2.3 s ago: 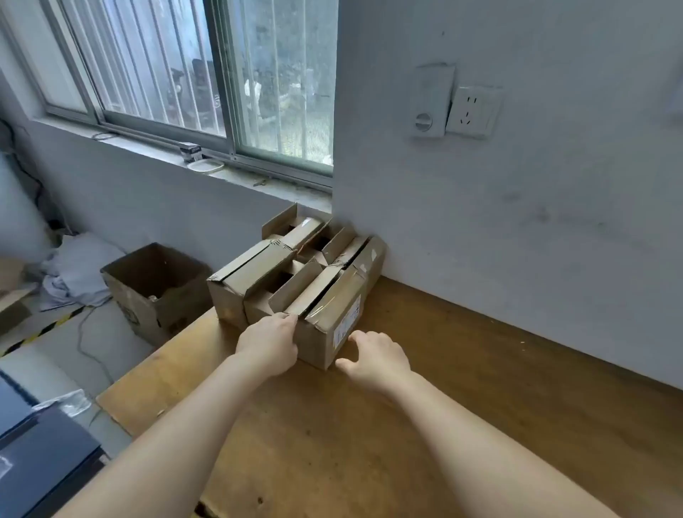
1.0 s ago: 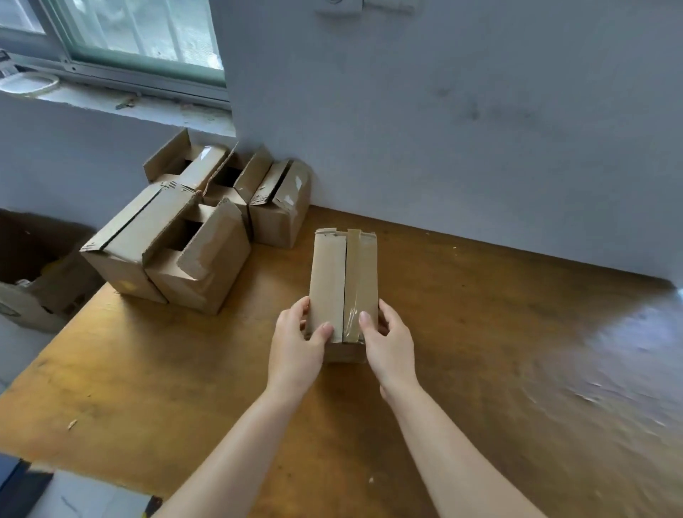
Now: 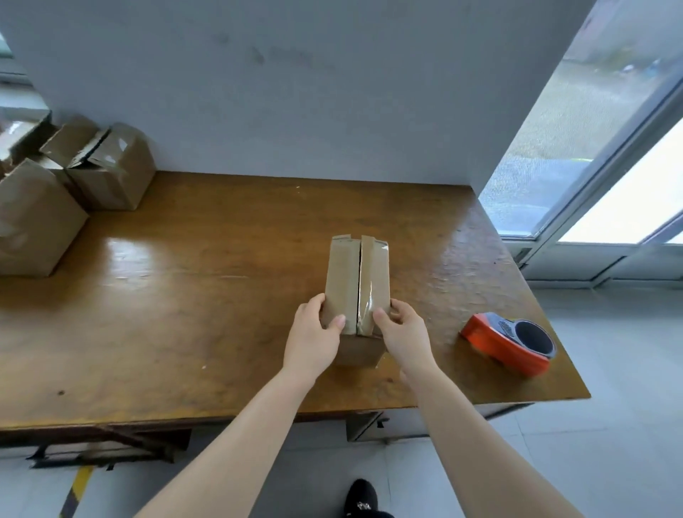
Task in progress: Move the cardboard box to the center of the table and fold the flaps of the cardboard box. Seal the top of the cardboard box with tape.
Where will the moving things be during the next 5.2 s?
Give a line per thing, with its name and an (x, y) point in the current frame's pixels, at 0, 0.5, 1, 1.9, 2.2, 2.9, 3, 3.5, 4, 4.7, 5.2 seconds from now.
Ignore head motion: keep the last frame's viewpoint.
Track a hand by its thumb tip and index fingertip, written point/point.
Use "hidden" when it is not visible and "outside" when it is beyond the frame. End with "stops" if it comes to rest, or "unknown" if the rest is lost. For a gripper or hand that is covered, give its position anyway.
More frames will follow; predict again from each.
small cardboard box with white label: (357, 297) (409, 302) (408, 292) stops
orange tape dispenser with tape roll: (509, 343) (509, 343) (509, 343) (495, 336) (504, 266) (430, 242) (421, 237) (412, 232) (415, 234) (427, 248) (427, 249)
left hand: (341, 312)/(323, 287) (377, 297)/(371, 276) (399, 291)/(395, 264) (406, 294)/(408, 253) (407, 294)/(412, 252) (392, 215)/(398, 235) (385, 222)/(390, 232) (363, 211)/(371, 219) (339, 235)/(346, 244) (328, 280)/(332, 287) (341, 289)/(348, 298)
right hand: (376, 307)/(388, 296) (418, 311)/(432, 314) (432, 285)/(433, 268) (499, 336)/(510, 318) (523, 267)/(529, 261) (427, 210)/(428, 224) (417, 205)/(418, 219) (406, 205)/(414, 230) (409, 215)/(420, 228) (410, 237)/(422, 235) (410, 237)/(422, 234)

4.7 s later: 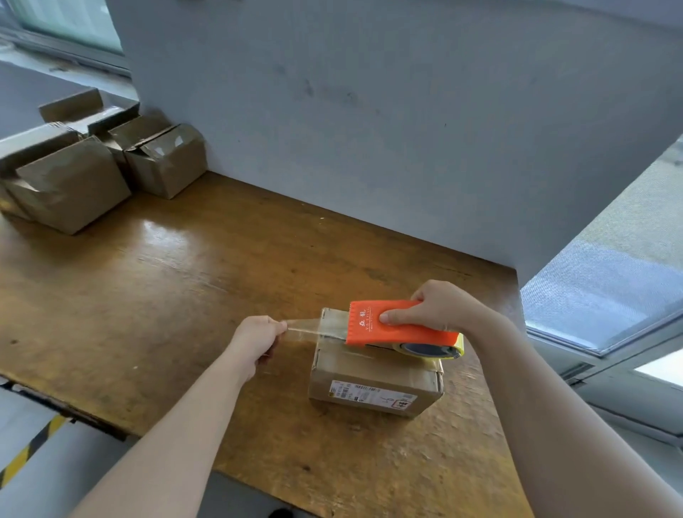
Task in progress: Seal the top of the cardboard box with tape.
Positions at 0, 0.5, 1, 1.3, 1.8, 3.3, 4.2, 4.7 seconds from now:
orange tape dispenser with tape roll: (406, 328) (404, 327) (402, 328) (403, 329) (405, 329) (518, 363) (532, 374) (545, 387)
left hand: (284, 325)/(281, 334) (300, 338)/(299, 352) (314, 339)/(316, 351) (301, 331)/(297, 326) (321, 312)/(325, 332) (327, 311)/(317, 307) (330, 311)/(316, 312) (334, 311)/(320, 312)
right hand: (376, 310)/(402, 311) (377, 310)/(402, 310) (375, 312)/(400, 316) (376, 313)/(401, 316) (377, 310)/(403, 320) (478, 345)/(497, 351) (497, 358)/(506, 364) (510, 372)/(513, 377)

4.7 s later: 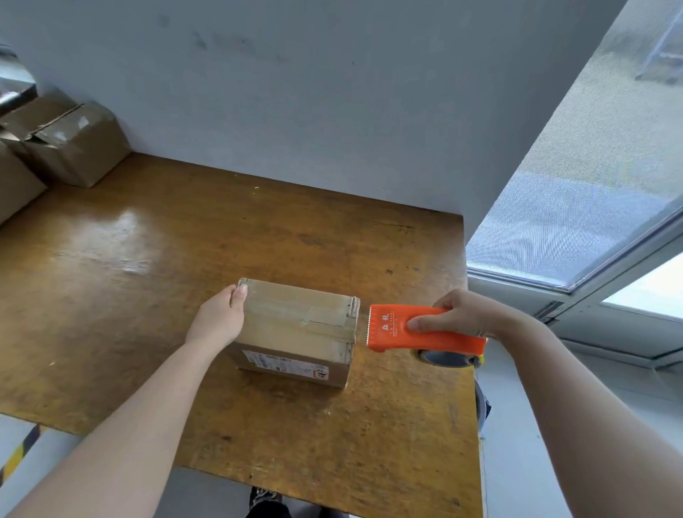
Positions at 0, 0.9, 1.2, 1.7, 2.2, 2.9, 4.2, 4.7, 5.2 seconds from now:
orange tape dispenser with tape roll: (427, 333) (413, 336) (414, 336) (428, 340) (455, 348) (401, 339) (389, 337) (391, 299) (385, 305)
left hand: (241, 282)/(237, 285) (282, 296)/(235, 267) (355, 325)/(336, 280) (371, 344)/(356, 287) (370, 344)/(356, 286) (373, 346)/(356, 286) (375, 357)/(355, 285) (357, 341)/(345, 278) (353, 339)/(348, 282)
right hand: (405, 322)/(423, 325) (388, 324)/(414, 329) (388, 323)/(413, 326) (406, 326)/(428, 333) (436, 332)/(454, 339) (379, 325)/(413, 327) (383, 315)/(407, 329) (361, 292)/(379, 318) (369, 317)/(380, 325)

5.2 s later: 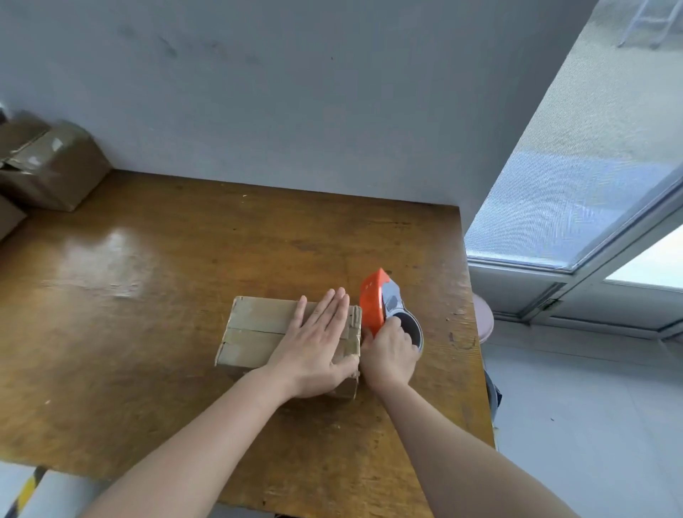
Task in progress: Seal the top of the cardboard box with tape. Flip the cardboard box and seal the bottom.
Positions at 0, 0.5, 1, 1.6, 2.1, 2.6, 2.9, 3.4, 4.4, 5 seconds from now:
small cardboard box with white label: (290, 344) (288, 348) (290, 346) (288, 350) (270, 361) (273, 365) (271, 366) (258, 354) stops
orange tape dispenser with tape roll: (387, 310) (375, 269) (387, 298) (385, 314) (384, 300) (317, 276) (292, 288) (297, 324) (311, 369) (328, 369)
left hand: (357, 353)/(347, 292) (308, 320)/(271, 283) (233, 304)/(222, 296) (228, 307)/(237, 333) (223, 297)/(205, 283) (268, 340)/(261, 299) (263, 346)/(214, 294) (225, 301)/(234, 291) (223, 374)/(224, 389) (223, 395)/(225, 409)
right hand: (371, 324)/(384, 330) (312, 318)/(364, 303) (373, 304)/(383, 319) (377, 319)/(378, 336) (373, 317)/(381, 326) (313, 287)/(328, 296) (282, 271)/(314, 295) (283, 317)/(307, 321) (277, 361)/(312, 350) (295, 370)/(330, 352)

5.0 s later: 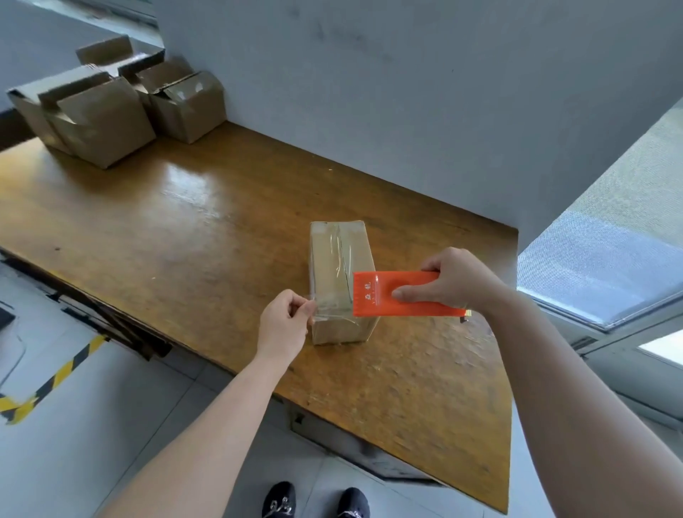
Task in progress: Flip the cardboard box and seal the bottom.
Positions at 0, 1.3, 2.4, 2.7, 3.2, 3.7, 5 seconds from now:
small cardboard box with white label: (343, 281) (343, 281) (343, 281) (351, 272) stops
orange tape dispenser with tape roll: (410, 296) (406, 300) (404, 298) (409, 295) (413, 290) (417, 294) (436, 297)
left hand: (310, 300)/(310, 312) (302, 307)/(295, 302) (318, 310)/(329, 279) (326, 311)/(331, 286) (324, 312)/(330, 292) (328, 305)/(332, 291) (326, 311)/(332, 290)
right hand: (387, 286)/(411, 287) (385, 289)/(406, 292) (384, 287)/(401, 289) (392, 286)/(412, 290) (402, 285)/(413, 285) (408, 291)/(420, 291) (420, 290)/(435, 287)

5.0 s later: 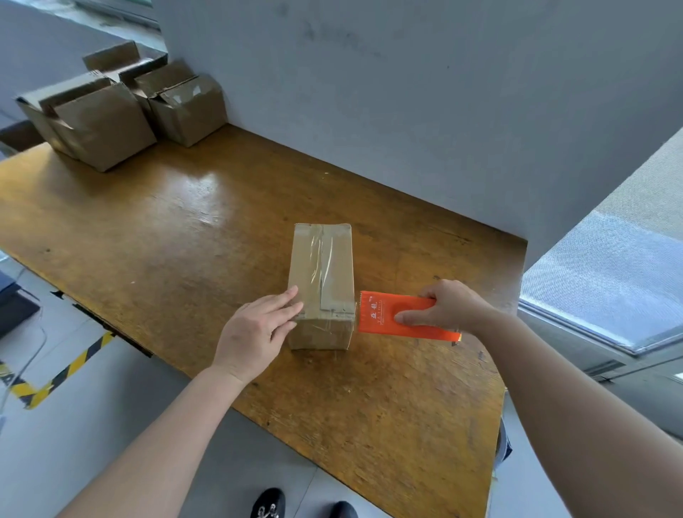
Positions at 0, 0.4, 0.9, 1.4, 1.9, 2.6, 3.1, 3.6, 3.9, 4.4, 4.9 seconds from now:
orange tape dispenser with tape roll: (410, 317) (409, 313) (407, 313) (413, 317) (414, 315) (427, 318) (393, 308) (395, 311) (397, 314) (390, 333) (385, 300)
left hand: (291, 327)/(298, 304) (325, 324)/(323, 307) (344, 321)/(339, 306) (341, 321)/(341, 298) (351, 314)/(347, 298) (351, 315)/(348, 299) (349, 318)/(349, 299) (346, 322)/(349, 301) (345, 323)/(349, 304) (343, 318)/(348, 297) (339, 323)/(341, 291)
right hand: (390, 310)/(412, 306) (388, 306)/(406, 299) (388, 307)/(408, 301) (393, 308)/(411, 301) (398, 308)/(416, 307) (406, 310)/(429, 311) (377, 300)/(399, 300) (377, 298)/(391, 298) (380, 298)/(390, 301) (377, 319)/(377, 316) (382, 285)/(398, 308)

